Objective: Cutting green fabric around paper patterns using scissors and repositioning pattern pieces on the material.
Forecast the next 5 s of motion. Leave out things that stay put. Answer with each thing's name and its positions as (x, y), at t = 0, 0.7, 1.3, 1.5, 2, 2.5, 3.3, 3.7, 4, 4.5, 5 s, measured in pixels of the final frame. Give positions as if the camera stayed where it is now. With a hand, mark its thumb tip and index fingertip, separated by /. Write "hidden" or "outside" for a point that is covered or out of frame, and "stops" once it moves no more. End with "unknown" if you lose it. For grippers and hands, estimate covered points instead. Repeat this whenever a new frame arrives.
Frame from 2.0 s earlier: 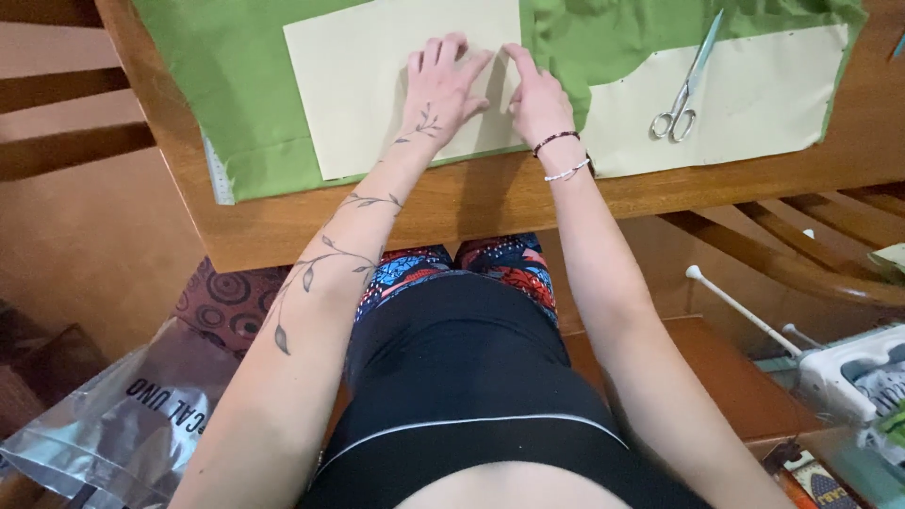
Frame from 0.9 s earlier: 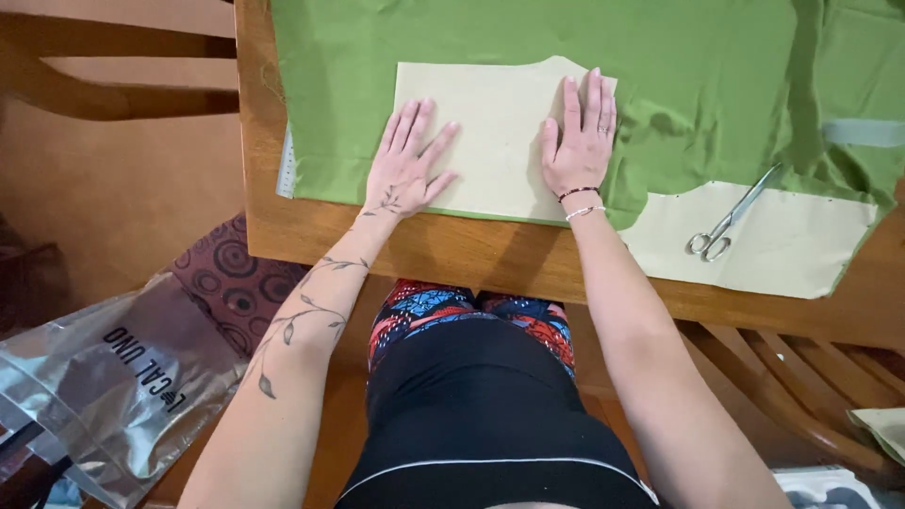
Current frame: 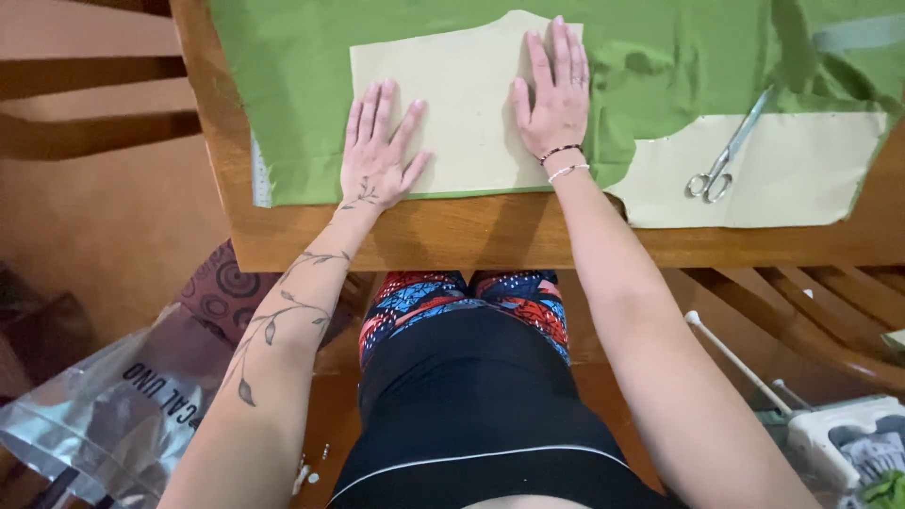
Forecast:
loose cream paper pattern piece: (470, 110) (468, 125) (470, 131) (475, 131) (565, 27) outside stops
large green fabric: (594, 45) (594, 45) (594, 45) (594, 45) (594, 45) (594, 45) (520, 53) (534, 63) (529, 73) (526, 81) (523, 83)
left hand: (431, 151)/(421, 99) (425, 147)/(416, 100) (379, 129)/(354, 103) (382, 131)/(372, 116) outside (311, 50)/(282, 35) (275, 150)/(269, 150) (248, 156)/(249, 155) (266, 176)/(265, 175) (270, 187)/(258, 183) (245, 171)/(245, 174)
right hand: (518, 77)/(531, 30) (518, 73)/(534, 29) (548, 127)/(578, 108) (548, 130)/(577, 113) (630, 29)/(650, 22) (655, 67)/(664, 57) (631, 134)/(641, 129) (642, 156)/(657, 143) (642, 159)/(649, 147) (638, 159)/(647, 146) (620, 158)/(619, 157)

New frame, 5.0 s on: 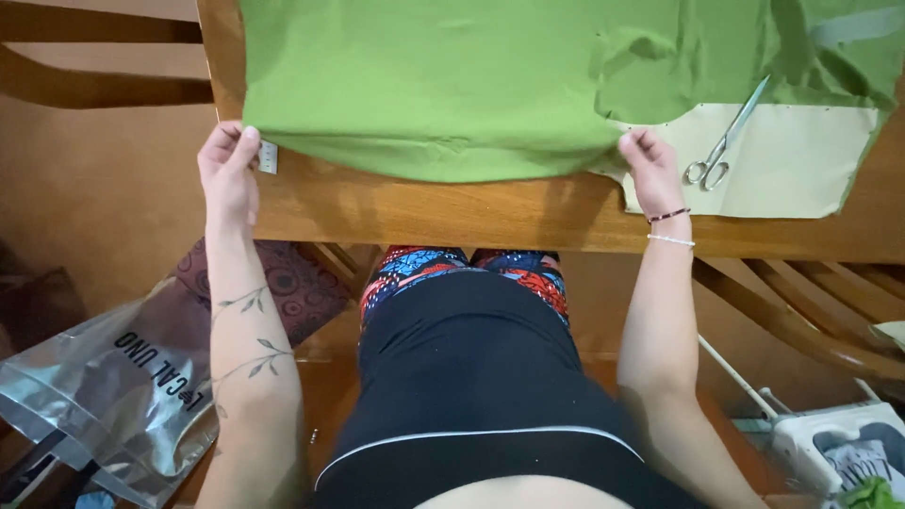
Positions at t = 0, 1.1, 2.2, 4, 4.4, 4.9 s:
large green fabric: (530, 59) (524, 71) (537, 41) hidden (481, 25) (433, 27)
left hand: (254, 128)/(254, 131) (306, 206)/(286, 185) (394, 129)/(347, 86) unknown
right hand: (621, 138)/(620, 138) (592, 172)/(622, 126) (492, 109)/(521, 58) (531, 59)/(524, 52) outside outside

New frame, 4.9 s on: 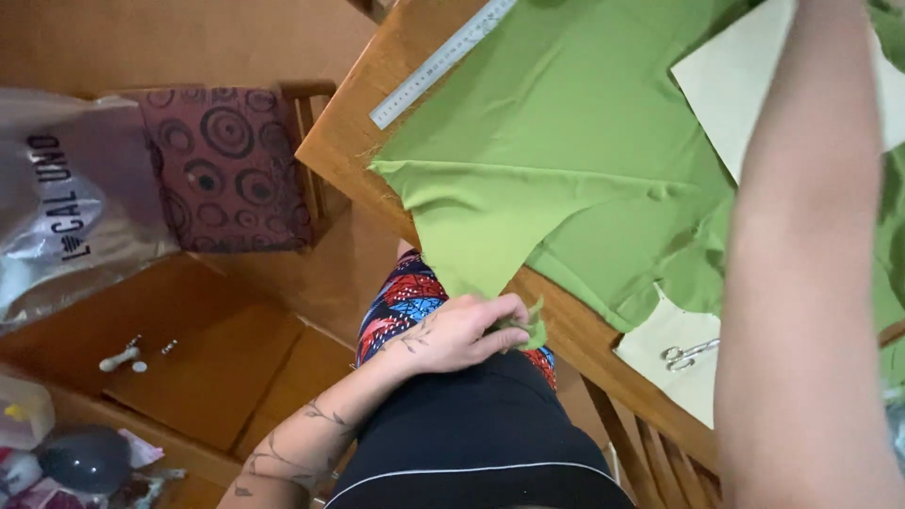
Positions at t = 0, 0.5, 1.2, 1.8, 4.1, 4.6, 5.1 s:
large green fabric: (622, 148) (648, 138) (709, 219) (685, 236) (621, 210) (626, 209) (629, 212)
left hand: (526, 336)/(522, 333) (533, 326)/(529, 324) (506, 107)/(498, 105) (461, 76)/(423, 70) outside unknown
right hand: (597, 8)/outside outside (734, 271)/(745, 270) (689, 209)/(688, 207) (709, 232)/(707, 243) (718, 217)/(721, 211) (724, 243)/(734, 235)

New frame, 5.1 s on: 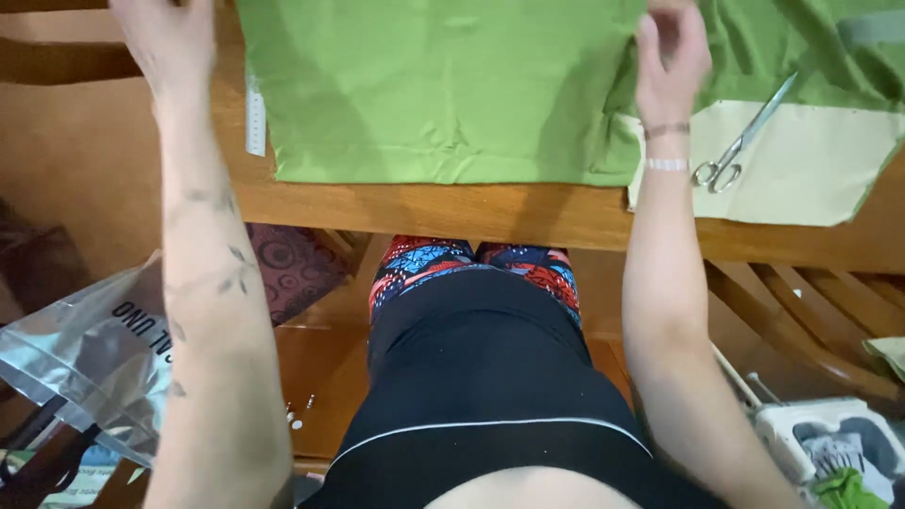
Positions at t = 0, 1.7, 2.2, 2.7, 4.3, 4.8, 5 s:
large green fabric: (537, 64) (537, 64) (549, 57) (518, 68) (520, 74) (544, 57) (539, 50)
right hand: (644, 20)/(649, 3) (640, 155)/(656, 151) (607, 49)/(634, 40) (623, 59)/(622, 58) (620, 89)/(622, 81) (615, 34)/(620, 24) (617, 28)/(619, 18)

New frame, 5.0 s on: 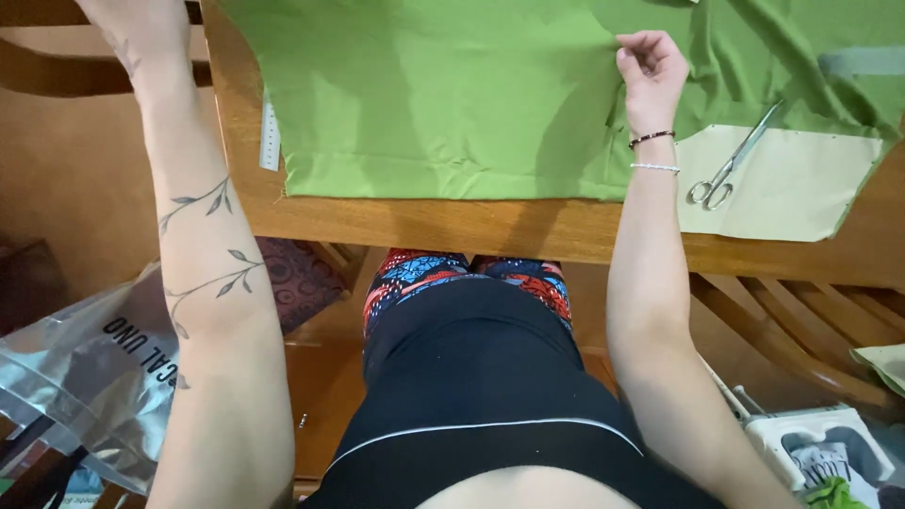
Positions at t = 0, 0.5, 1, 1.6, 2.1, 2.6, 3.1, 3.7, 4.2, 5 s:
loose cream paper pattern piece: (663, 22) (663, 22) (663, 22) (663, 22) (663, 22) outside outside outside outside (602, 60)
large green fabric: (544, 71) (544, 67) (548, 66) (545, 63) (558, 50) (558, 50) (558, 50) (558, 50) (577, 46) (610, 72)
right hand: (621, 51)/(624, 42) (654, 144)/(668, 136) (642, 175)/(649, 178) (631, 181)/(647, 174) (587, 52)/(606, 34) outside outside outside outside unknown

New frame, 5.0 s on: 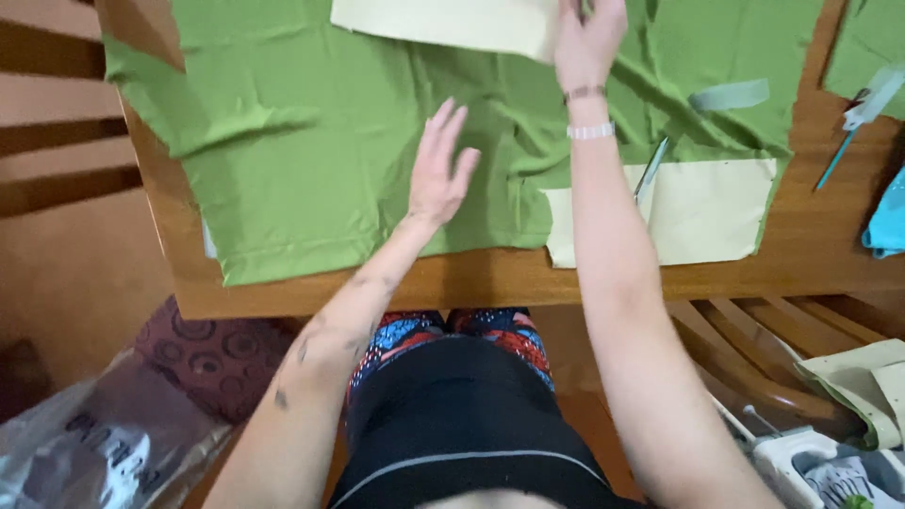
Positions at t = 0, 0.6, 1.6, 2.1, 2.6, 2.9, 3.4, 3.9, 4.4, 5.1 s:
loose cream paper pattern piece: (416, 116) (392, 200) (389, 190) (389, 188) (387, 191) (387, 190) (389, 188) (388, 193) (388, 190) (387, 181)
left hand: (474, 151)/(464, 114) (225, 214)/(299, 187) (316, 217)/(292, 207) (316, 216)/(291, 210) (315, 219)/(291, 213) (315, 219)/(289, 211) (314, 219)/(290, 214) (317, 217)/(293, 212) (315, 217)/(287, 193) (461, 140)/(465, 77)

